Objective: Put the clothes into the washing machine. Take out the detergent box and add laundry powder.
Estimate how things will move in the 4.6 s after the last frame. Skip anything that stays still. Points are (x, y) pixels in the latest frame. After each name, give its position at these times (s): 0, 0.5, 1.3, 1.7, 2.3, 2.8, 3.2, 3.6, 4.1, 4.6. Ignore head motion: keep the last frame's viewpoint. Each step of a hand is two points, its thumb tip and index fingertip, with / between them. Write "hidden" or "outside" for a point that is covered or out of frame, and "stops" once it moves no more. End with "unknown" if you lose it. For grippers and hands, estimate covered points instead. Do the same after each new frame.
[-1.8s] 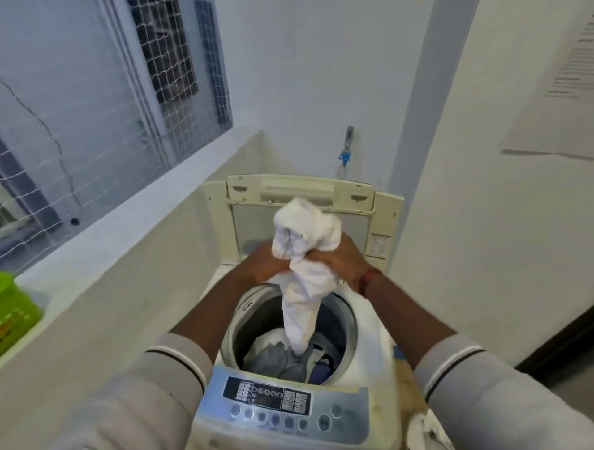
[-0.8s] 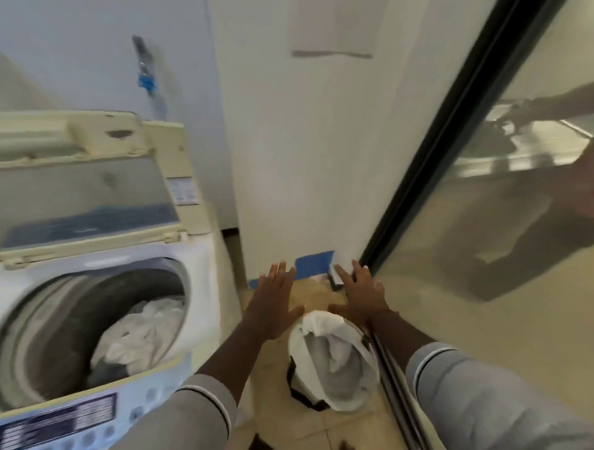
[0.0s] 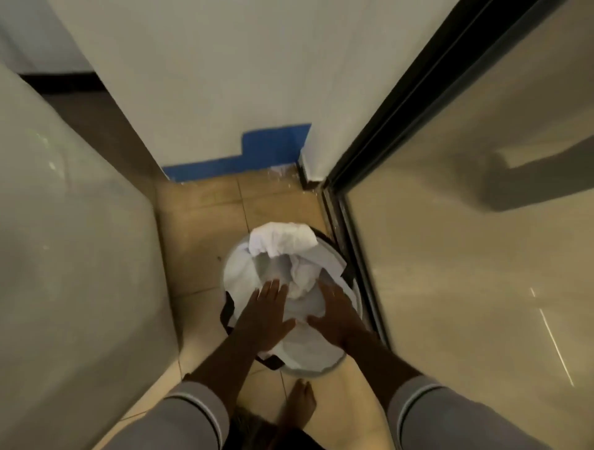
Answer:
white cloth: (288, 249) (285, 238) (332, 298) (263, 57) hidden hidden outside stops
left hand: (299, 315)/(283, 280) (307, 275)/(294, 263) (383, 381)/(373, 377) unknown
right hand: (301, 316)/(318, 276) (292, 280)/(300, 263) outside unknown

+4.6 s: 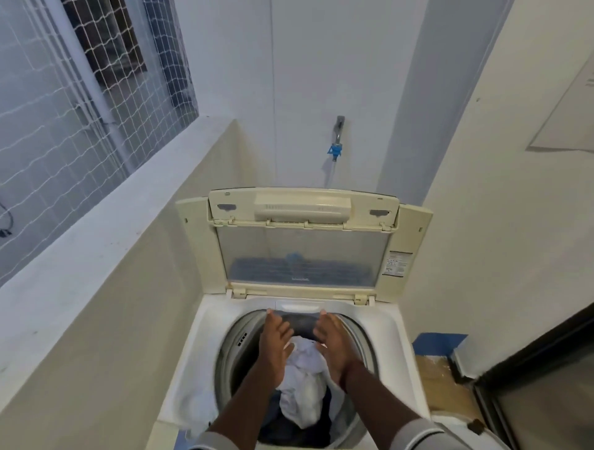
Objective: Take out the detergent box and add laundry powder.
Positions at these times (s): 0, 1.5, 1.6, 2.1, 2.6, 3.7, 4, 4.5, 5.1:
white detergent drawer: (300, 306) (301, 308) (300, 308) (299, 314) (299, 322) (247, 394) (121, 406) outside outside
left hand: (273, 311)/(283, 318) (277, 301)/(291, 307) (276, 301)/(292, 307) (279, 313)/(289, 314) (279, 325)/(289, 325) (211, 412)/(220, 399) outside outside outside
right hand: (320, 312)/(319, 313) (326, 299)/(301, 302) (326, 298)/(300, 301) (325, 308)/(304, 309) (324, 316)/(303, 315) (290, 367)/(270, 373) (186, 352)/(178, 354) (44, 251)/(38, 275) (39, 269)/(56, 305)

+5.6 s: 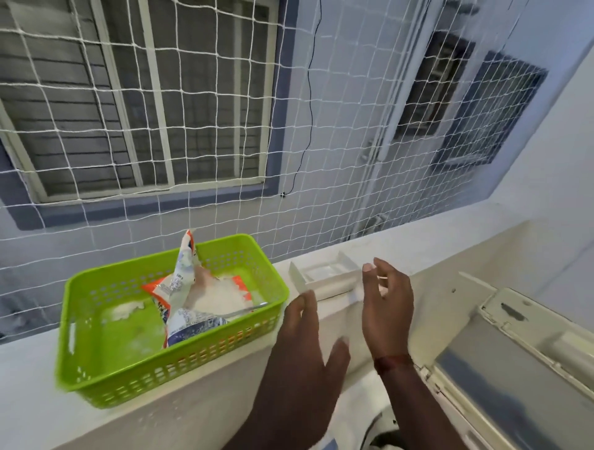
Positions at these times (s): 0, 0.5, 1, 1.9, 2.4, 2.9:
metal spoon: (241, 312) (241, 312) (225, 316) (228, 280) (214, 298) (217, 297)
left hand: (348, 340)/(314, 286) (202, 343)/(177, 292) (181, 362)/(189, 291) (197, 342)/(186, 318) stops
right hand: (371, 266)/(372, 258) (221, 288)/(219, 262) (247, 310)/(239, 304) (244, 264)/(247, 270) (228, 281)/(231, 288) (239, 283)/(245, 292)

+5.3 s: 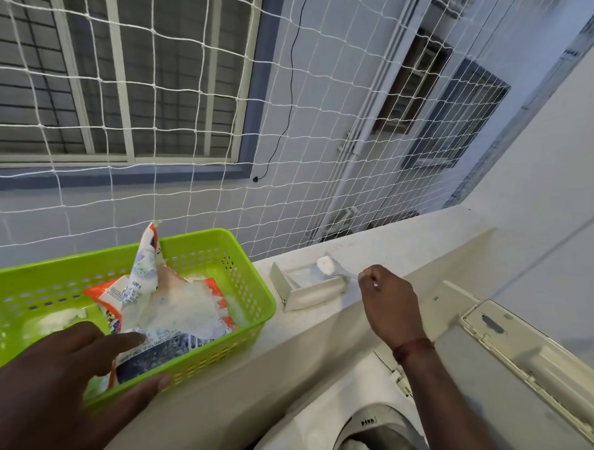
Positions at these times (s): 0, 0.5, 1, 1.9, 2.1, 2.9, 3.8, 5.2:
metal spoon: (338, 270) (318, 271) (314, 271) (191, 307) (193, 299) (335, 270) (182, 304) (203, 326)
right hand: (365, 273)/(363, 285) (345, 270)/(344, 284) (340, 279)/(336, 291) (201, 281)/(212, 291) (214, 275)/(226, 294) (362, 291)/(359, 289) (206, 285)/(210, 293) (344, 258)/(334, 263)

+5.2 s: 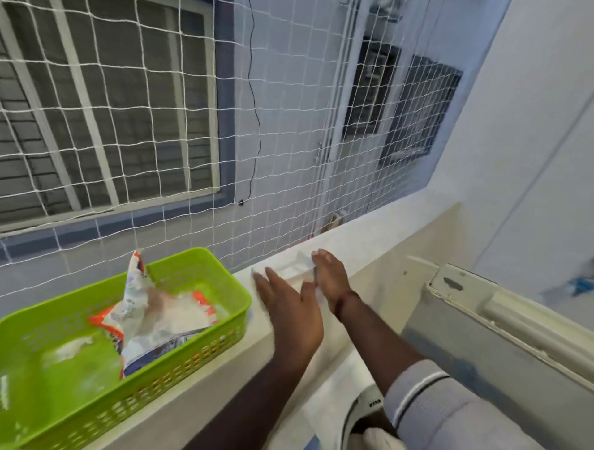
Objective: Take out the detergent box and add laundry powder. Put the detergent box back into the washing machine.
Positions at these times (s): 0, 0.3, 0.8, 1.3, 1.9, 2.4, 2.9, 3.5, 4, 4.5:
white detergent drawer: (293, 274) (287, 275) (363, 281) (498, 400) outside (455, 439) stops
left hand: (303, 280)/(265, 267) (283, 284)/(252, 278) (342, 285)/(331, 260) (464, 401)/(467, 370) outside/(458, 432) (434, 431)/(438, 415) (430, 431)/(435, 415) (429, 415)/(432, 430) (430, 418)/(423, 436) (430, 416)/(427, 431)
right hand: (311, 252)/(307, 259) (310, 259)/(305, 266) (399, 277)/(392, 267) (546, 431)/(535, 403) outside outside outside outside outside outside

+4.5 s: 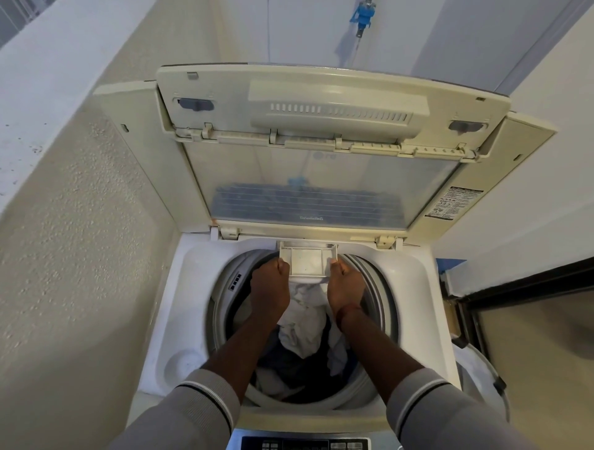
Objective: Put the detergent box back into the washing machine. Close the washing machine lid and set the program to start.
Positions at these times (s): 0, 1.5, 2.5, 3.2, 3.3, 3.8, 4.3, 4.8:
white detergent drawer: (307, 263) (307, 261) (307, 251) stops
left hand: (281, 263)/(282, 283) (279, 264)/(281, 257) (284, 254)/(280, 262) (286, 245)/(287, 251) (285, 245)/(285, 252) (280, 278)/(280, 287) (304, 225)/(296, 190) (326, 66)/(309, 19)
right hand: (334, 262)/(328, 275) (336, 253)/(326, 262) (328, 258)/(335, 259) (329, 250)/(335, 262) (330, 250)/(334, 264) (339, 280)/(334, 288) (362, 240)/(377, 202) (414, 53)/(437, 2)

